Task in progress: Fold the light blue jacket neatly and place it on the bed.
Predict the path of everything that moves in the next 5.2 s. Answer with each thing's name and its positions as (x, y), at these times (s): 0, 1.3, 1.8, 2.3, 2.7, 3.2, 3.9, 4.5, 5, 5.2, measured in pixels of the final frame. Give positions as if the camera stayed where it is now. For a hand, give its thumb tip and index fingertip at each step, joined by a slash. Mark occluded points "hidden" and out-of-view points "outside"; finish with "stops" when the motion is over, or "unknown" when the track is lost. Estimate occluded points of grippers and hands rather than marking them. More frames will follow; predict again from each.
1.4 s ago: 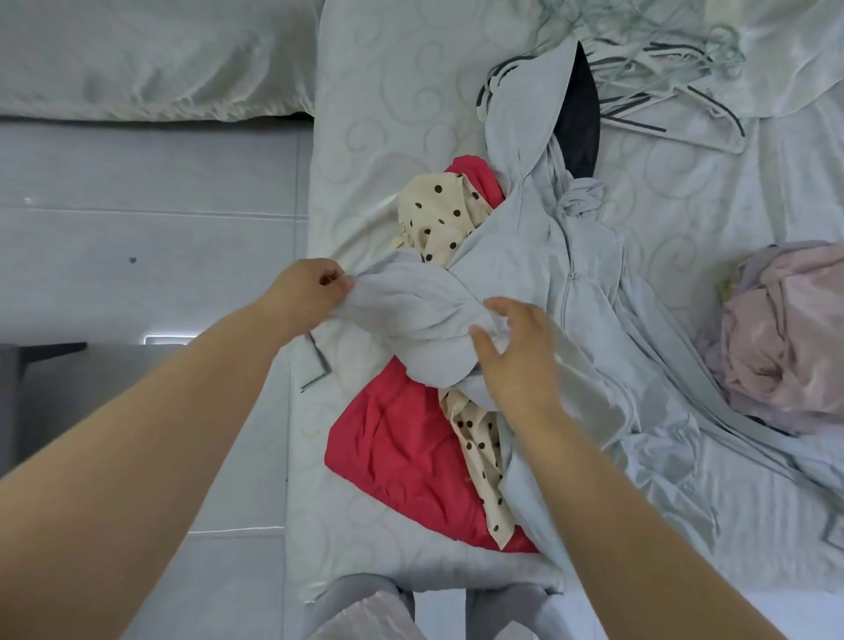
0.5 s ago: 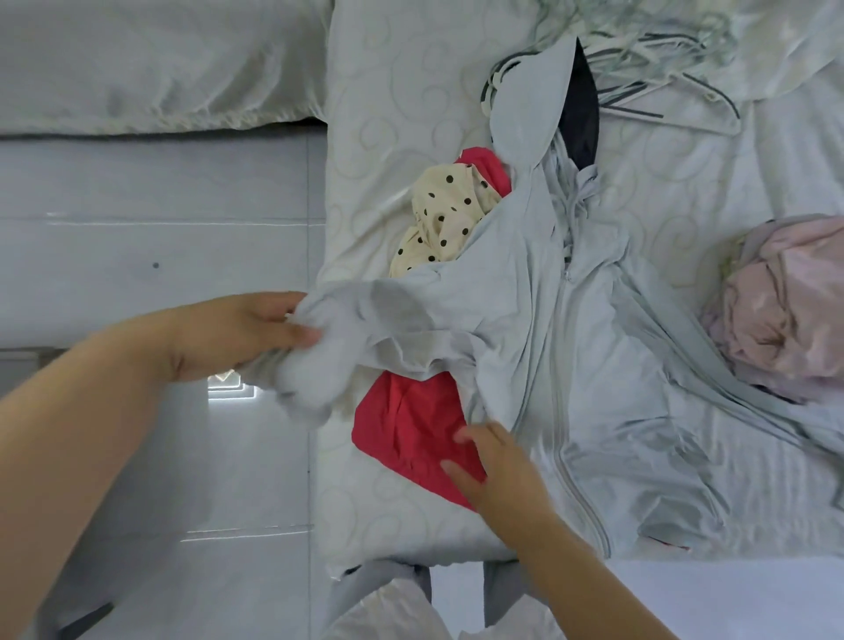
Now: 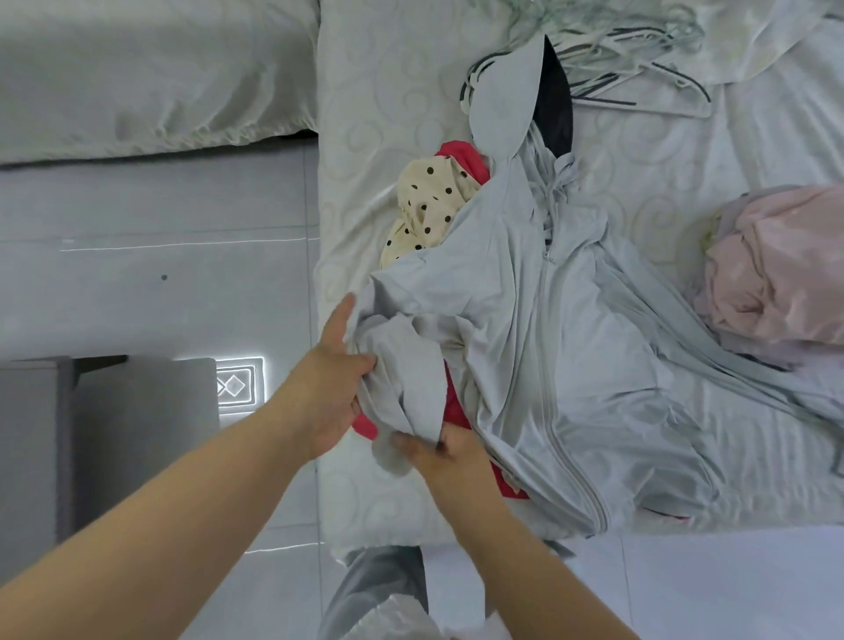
light blue hooded jacket: (543, 317) (541, 321) (545, 321) (570, 333) (556, 329) (559, 314) (542, 294) (524, 308) (566, 317) (552, 318)
left hand: (373, 354)/(369, 295) (403, 332)/(409, 331) (411, 294)/(417, 300) (402, 269)/(402, 285) (437, 293)/(426, 301) (427, 310)/(410, 298) (391, 248)/(360, 261) (501, 497)/(531, 466) (540, 418)/(553, 442) (527, 410)/(519, 427)
right hand: (389, 435)/(395, 444) (617, 393)/(628, 383) (615, 350)/(618, 355) (739, 349)/(747, 337) (591, 346)/(595, 318) (626, 361)/(666, 359) (655, 273)/(656, 275) (680, 446)/(697, 450) (719, 469)/(724, 499) (705, 466)/(695, 485)

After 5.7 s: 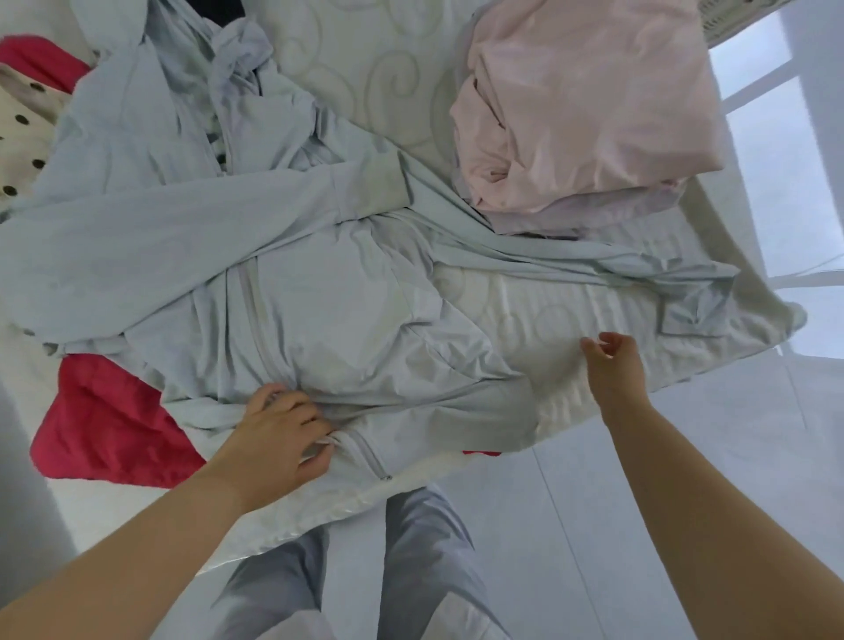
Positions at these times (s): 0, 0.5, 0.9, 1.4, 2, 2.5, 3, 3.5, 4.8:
light blue hooded jacket: (264, 257) (272, 248) (290, 241) (261, 246) (285, 231) (248, 268) (148, 250) (211, 236) (261, 264)
left hand: (331, 442)/(327, 436) (417, 336)/(416, 307) (467, 314)/(450, 277) (435, 321)/(442, 277) (540, 278)/(515, 248) (254, 220)/(266, 222) outside outside (259, 453)/(247, 395)
right hand: (588, 334)/(602, 331) (662, 322)/(696, 313) (730, 259)/(713, 258) (638, 287)/(679, 258) (592, 263)/(584, 247) (321, 311)/(346, 234) (273, 218)/(280, 227) (420, 196)/(455, 175) (456, 379)/(482, 334)

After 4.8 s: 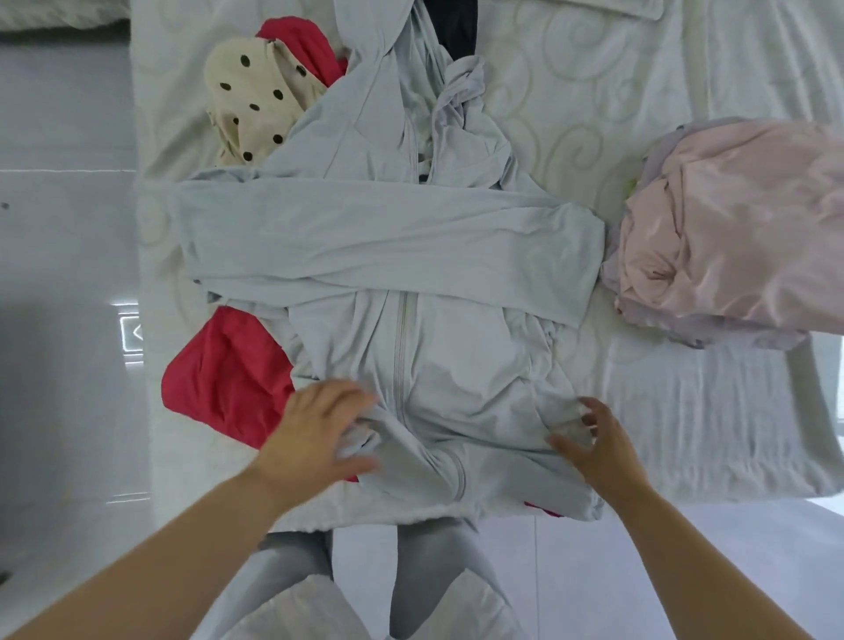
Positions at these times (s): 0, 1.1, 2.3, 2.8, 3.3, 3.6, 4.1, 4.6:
light blue hooded jacket: (411, 277) (411, 286) (411, 260) (410, 258) (413, 216) (416, 218) (410, 197) (418, 283)
left hand: (386, 458)/(376, 396) (280, 336)/(276, 337) (227, 379)/(275, 326) (292, 486)/(299, 484) (341, 213)/(325, 157) (344, 214)/(328, 159) (338, 209)/(321, 145) (459, 238)/(459, 176)
right hand: (546, 437)/(575, 402) (639, 364)/(636, 353) (644, 353)/(620, 336) (502, 207)/(499, 202) outside outside (474, 1)/outside (427, 377)/(437, 309)

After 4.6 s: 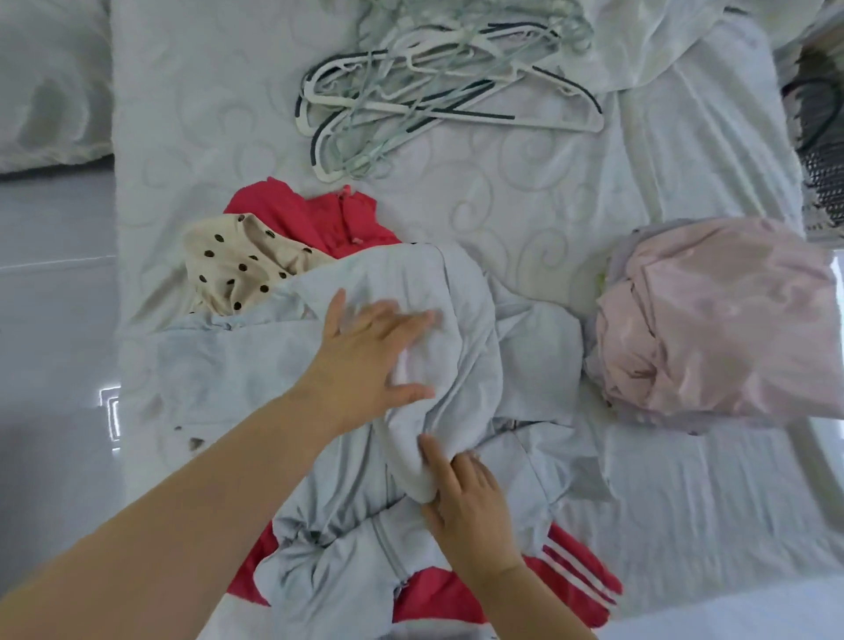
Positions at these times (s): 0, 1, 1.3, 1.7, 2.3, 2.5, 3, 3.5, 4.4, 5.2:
light blue hooded jacket: (402, 416) (407, 415) (402, 435) (404, 451) (401, 465) (403, 470) (395, 479) (392, 379) (383, 353) (384, 356)
left hand: (437, 379)/(432, 310) (373, 539)/(351, 481) outside/(322, 552) outside/(265, 595) (264, 631)/(281, 593) outside (227, 628)/(224, 635) (177, 339)/(154, 300) (203, 265)/(187, 269) (261, 445)/(195, 447)
right hand: (421, 504)/(424, 435) (571, 472)/(587, 480) (663, 524)/(652, 533) outside (687, 606)/(683, 616) (697, 639)/(684, 637) (705, 589)/(687, 579) (605, 291)/(618, 252) (555, 246)/(587, 275) (559, 410)/(576, 428)

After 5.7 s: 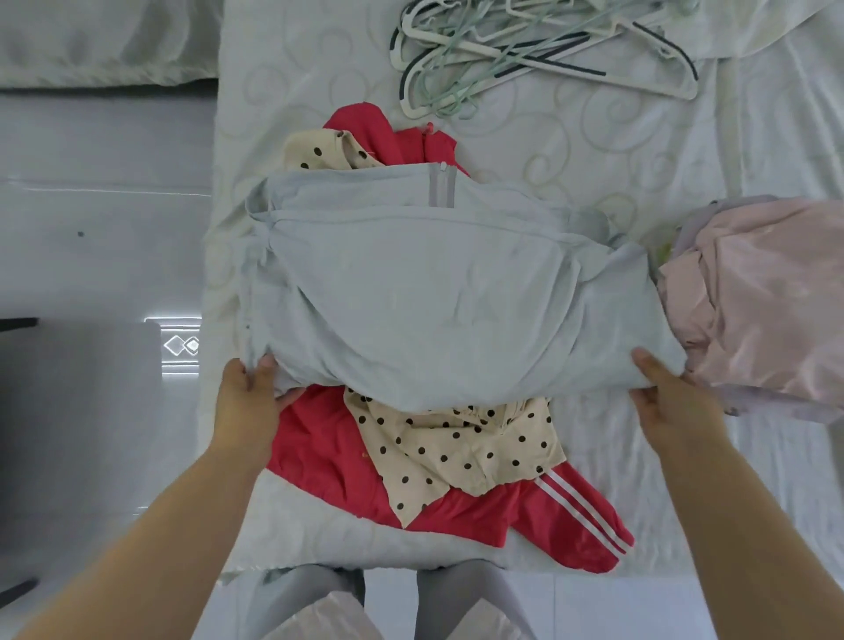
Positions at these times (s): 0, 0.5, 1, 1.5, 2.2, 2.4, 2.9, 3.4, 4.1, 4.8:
light blue hooded jacket: (442, 290) (439, 341) (393, 333) (349, 316) (347, 341) (346, 339) (341, 327) (381, 398) (800, 302) (759, 301)
left hand: (268, 352)/(268, 376) (231, 446)/(255, 417) (273, 417)/(289, 357) (194, 372)/(234, 381) (252, 355)/(260, 350) (236, 325)/(257, 327) (231, 311)/(251, 332) (305, 378)/(325, 354) (811, 247)/(773, 250) outside
right hand: (667, 328)/(639, 341) (645, 412)/(643, 406) (446, 351)/(432, 308) (264, 412)/(279, 347) (314, 216)/(328, 217) (357, 225)/(376, 184) (348, 335)/(356, 326) (455, 396)/(449, 375) outside outside

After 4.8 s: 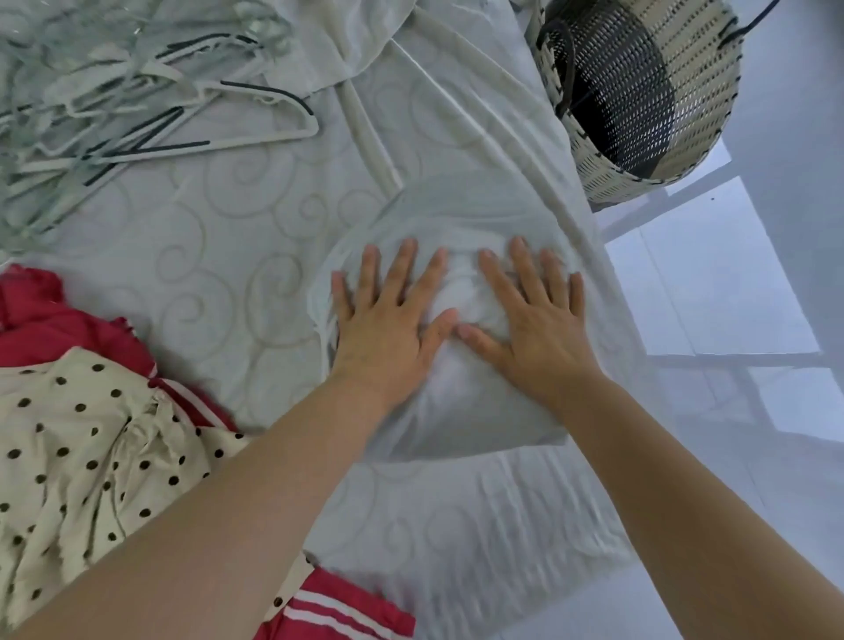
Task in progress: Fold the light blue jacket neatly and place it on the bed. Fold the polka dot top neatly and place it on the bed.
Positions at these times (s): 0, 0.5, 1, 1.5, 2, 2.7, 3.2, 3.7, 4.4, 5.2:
cream polka dot top: (86, 468) (86, 468) (86, 468) (86, 468) (82, 489) hidden hidden outside (74, 522) (59, 506)
left hand: (456, 308)/(437, 242) (451, 373)/(406, 263) (244, 507)/(219, 425) outside outside unknown
right hand: (459, 325)/(486, 246) (469, 369)/(521, 253) (315, 478)/(338, 369) (94, 434)/(134, 376) (50, 388)/(72, 392) unknown

